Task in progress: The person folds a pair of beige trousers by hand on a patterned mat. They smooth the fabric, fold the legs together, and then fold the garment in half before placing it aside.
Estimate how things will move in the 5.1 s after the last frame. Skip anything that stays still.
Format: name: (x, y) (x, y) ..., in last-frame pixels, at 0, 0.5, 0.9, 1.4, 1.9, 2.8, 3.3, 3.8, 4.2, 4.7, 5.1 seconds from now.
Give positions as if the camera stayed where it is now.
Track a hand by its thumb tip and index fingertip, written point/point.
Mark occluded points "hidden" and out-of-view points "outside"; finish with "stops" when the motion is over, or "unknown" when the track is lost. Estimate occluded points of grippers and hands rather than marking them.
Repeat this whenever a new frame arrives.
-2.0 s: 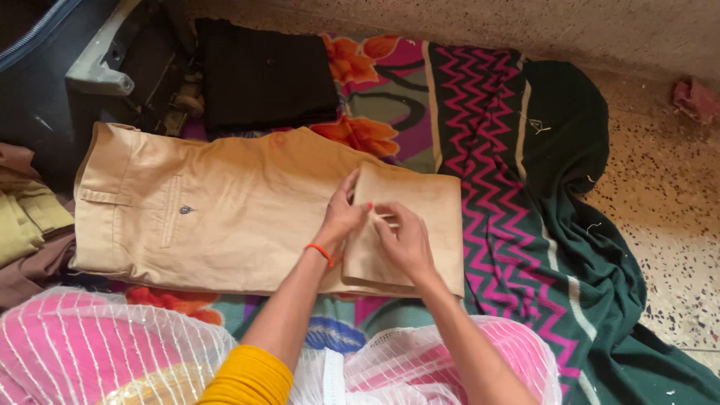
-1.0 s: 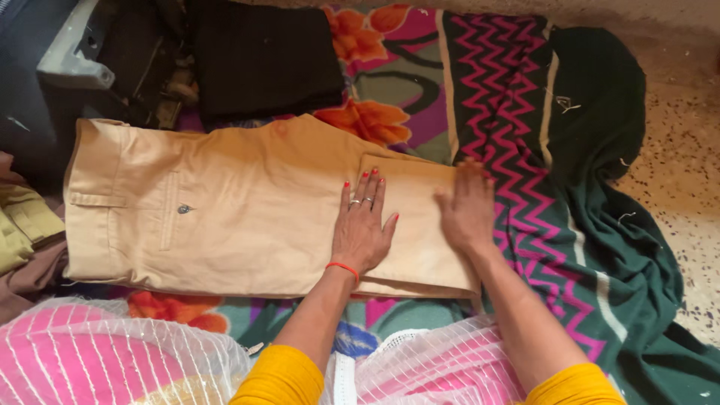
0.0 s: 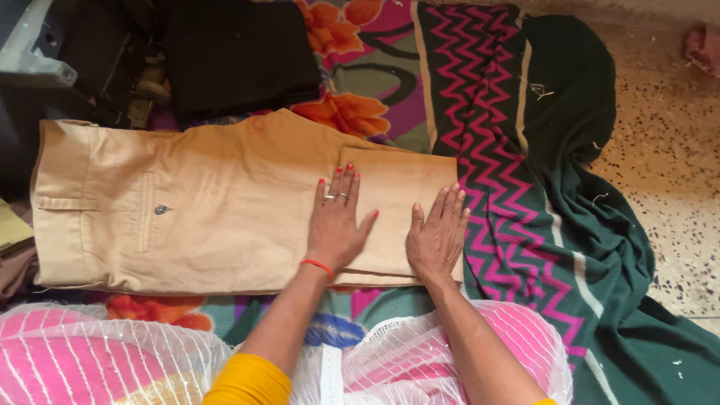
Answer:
beige trousers: (248, 205) (253, 202) (252, 203) (272, 209) (188, 213) (188, 205) (189, 206) (247, 202) stops
left hand: (380, 212)/(356, 172) (372, 209)/(354, 168) (369, 209)/(351, 170) (278, 179)/(263, 161) (202, 172)/(202, 163) (224, 198)/(205, 162) (316, 151)/(310, 102) (418, 222)/(413, 195) (375, 242)/(355, 213) (379, 254)/(364, 220) (271, 159)/(280, 168)
right hand: (417, 206)/(449, 188) (413, 184)/(439, 153) (429, 210)/(458, 198) (444, 204)/(453, 210) (222, 183)/(233, 177) (261, 252)/(271, 217) (293, 226)/(326, 178) (450, 222)/(448, 234) (429, 195)/(429, 191) (441, 209)/(446, 212) (413, 170)/(419, 152)

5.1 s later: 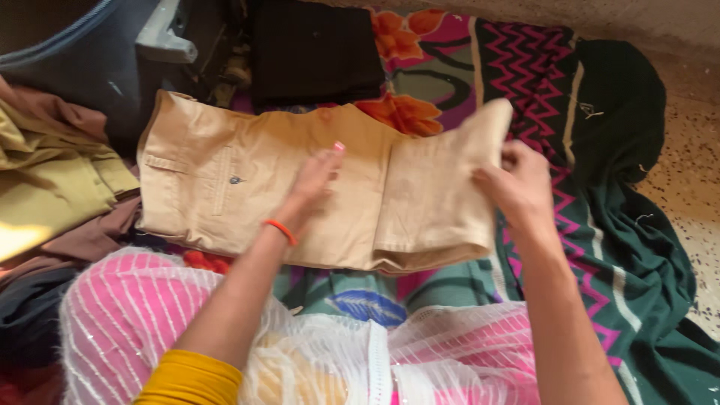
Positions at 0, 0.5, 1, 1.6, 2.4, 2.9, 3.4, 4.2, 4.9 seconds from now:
beige trousers: (321, 189) (261, 183) (260, 183) (267, 187) (267, 183) (269, 186) (271, 182) (269, 188) (272, 183)
left hand: (340, 154)/(342, 163) (286, 176)/(268, 158) (288, 164)/(282, 131) (304, 167)/(296, 129) (329, 194)/(316, 155) (332, 198)/(317, 157) (337, 196)/(324, 158) (394, 170)/(402, 163) (401, 156)/(400, 156)
right hand: (475, 172)/(481, 157) (325, 216)/(332, 195) (320, 248)/(342, 195) (364, 254)/(353, 219) (332, 238)/(330, 221) (353, 168)/(368, 139) (331, 278)/(332, 230) (336, 290)/(334, 251) (339, 284)/(337, 248)

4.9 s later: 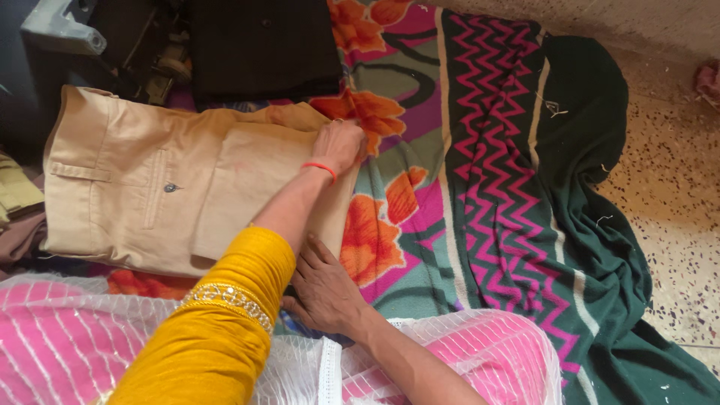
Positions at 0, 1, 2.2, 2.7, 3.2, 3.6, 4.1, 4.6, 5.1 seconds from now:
beige trousers: (205, 187) (215, 185) (209, 191) (200, 186) (206, 184) (218, 185) (275, 185) stops
left hand: (359, 152)/(359, 152) (301, 203)/(271, 157) (288, 193)/(247, 138) (211, 183)/(183, 159) (103, 172)/(30, 148) (111, 131)/(99, 127) (323, 208)/(323, 189) (280, 195)/(256, 155) (284, 200)/(262, 161)
right hand: (278, 301)/(279, 259) (324, 194)/(322, 160) (301, 198)/(325, 162) (256, 228)/(277, 193) (248, 232)/(269, 191) (267, 228)/(276, 194) (358, 189)/(349, 189) (290, 185)/(292, 148) (279, 170)/(285, 133)

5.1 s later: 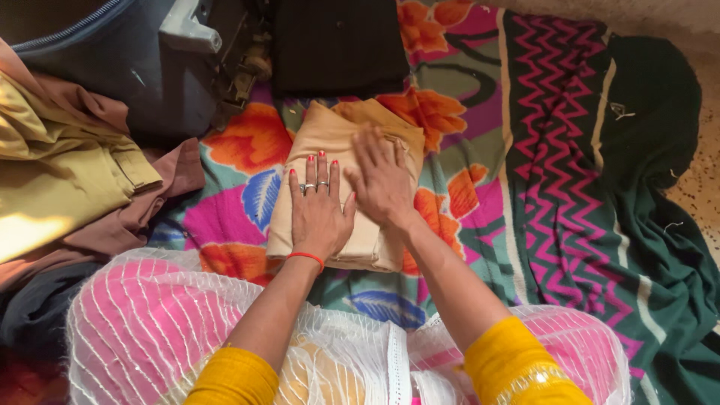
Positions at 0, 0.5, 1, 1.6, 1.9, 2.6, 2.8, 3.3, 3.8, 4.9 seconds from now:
beige trousers: (345, 186) (345, 186) (348, 186) (374, 193) (380, 209) (378, 206) (379, 208) (390, 220) (386, 140) (336, 19)
left hand: (349, 201)/(331, 163) (345, 198)/(330, 164) (325, 195)/(277, 160) (352, 187)/(300, 145) (367, 202)/(350, 163) (375, 206)/(361, 166) (368, 202)/(355, 167) (373, 223)/(339, 181) (367, 140)/(337, 86) (349, 151)/(344, 114)
right hand: (346, 173)/(353, 137) (369, 197)/(393, 168) (376, 205)/(415, 195) (422, 184)/(437, 166) (385, 205)/(400, 176) (385, 220)/(405, 184) (400, 215)/(435, 187) (415, 220)/(449, 194) (431, 141)/(438, 114) (353, 151)/(356, 121)

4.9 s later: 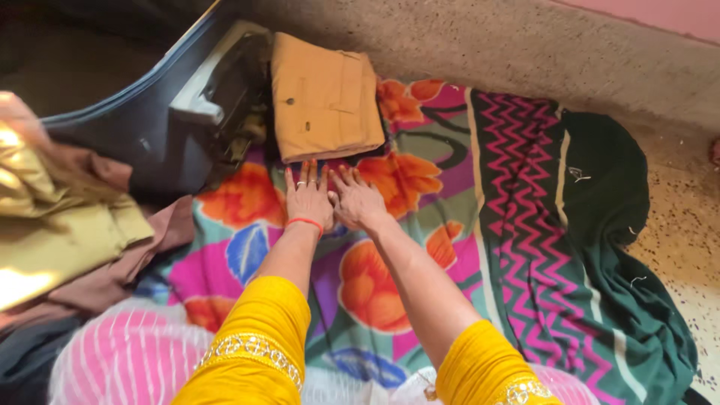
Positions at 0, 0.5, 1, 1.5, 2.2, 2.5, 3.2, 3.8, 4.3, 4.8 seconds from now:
olive-yellow trousers: (59, 219) (59, 219) (59, 219) (59, 219) (59, 219) (59, 219) (59, 219) (0, 183) (56, 189) (311, 207)
left hand: (328, 197)/(324, 165) (324, 217)/(315, 187) (320, 235)/(312, 203) (247, 202)/(231, 171) (23, 224)/(4, 186) outside (39, 212)/(7, 186) (78, 206)/(74, 194) (207, 124)/(200, 112) (456, 225)/(455, 211)
right hand: (332, 197)/(335, 172) (326, 223)/(327, 196) (324, 241)/(325, 214) (245, 215)/(244, 184) (47, 246)/(9, 191) (51, 251)/(0, 201) (86, 255)/(58, 203) (159, 250)/(135, 210) (195, 190)/(221, 107) (437, 218)/(446, 206)

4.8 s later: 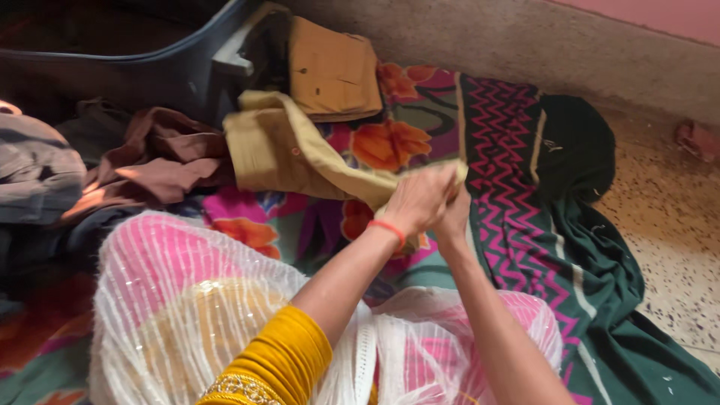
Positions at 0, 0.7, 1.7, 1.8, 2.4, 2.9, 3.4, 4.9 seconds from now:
olive-yellow trousers: (321, 163) (364, 163) (378, 169) (379, 169) (380, 178) (419, 205) stops
left hand: (447, 190)/(448, 178) (361, 223)/(369, 192) (365, 223)/(365, 195) (364, 222)/(363, 194) (356, 181)/(383, 140) (329, 196)/(331, 182) (349, 202)/(355, 178) (349, 188)/(348, 190)
right hand: (431, 189)/(439, 180) (434, 217)/(448, 195) (461, 217)/(478, 192) (461, 217)/(478, 192) (476, 230)/(452, 198) (545, 199)/(521, 183) (459, 213)/(464, 187) (477, 223)/(477, 222)

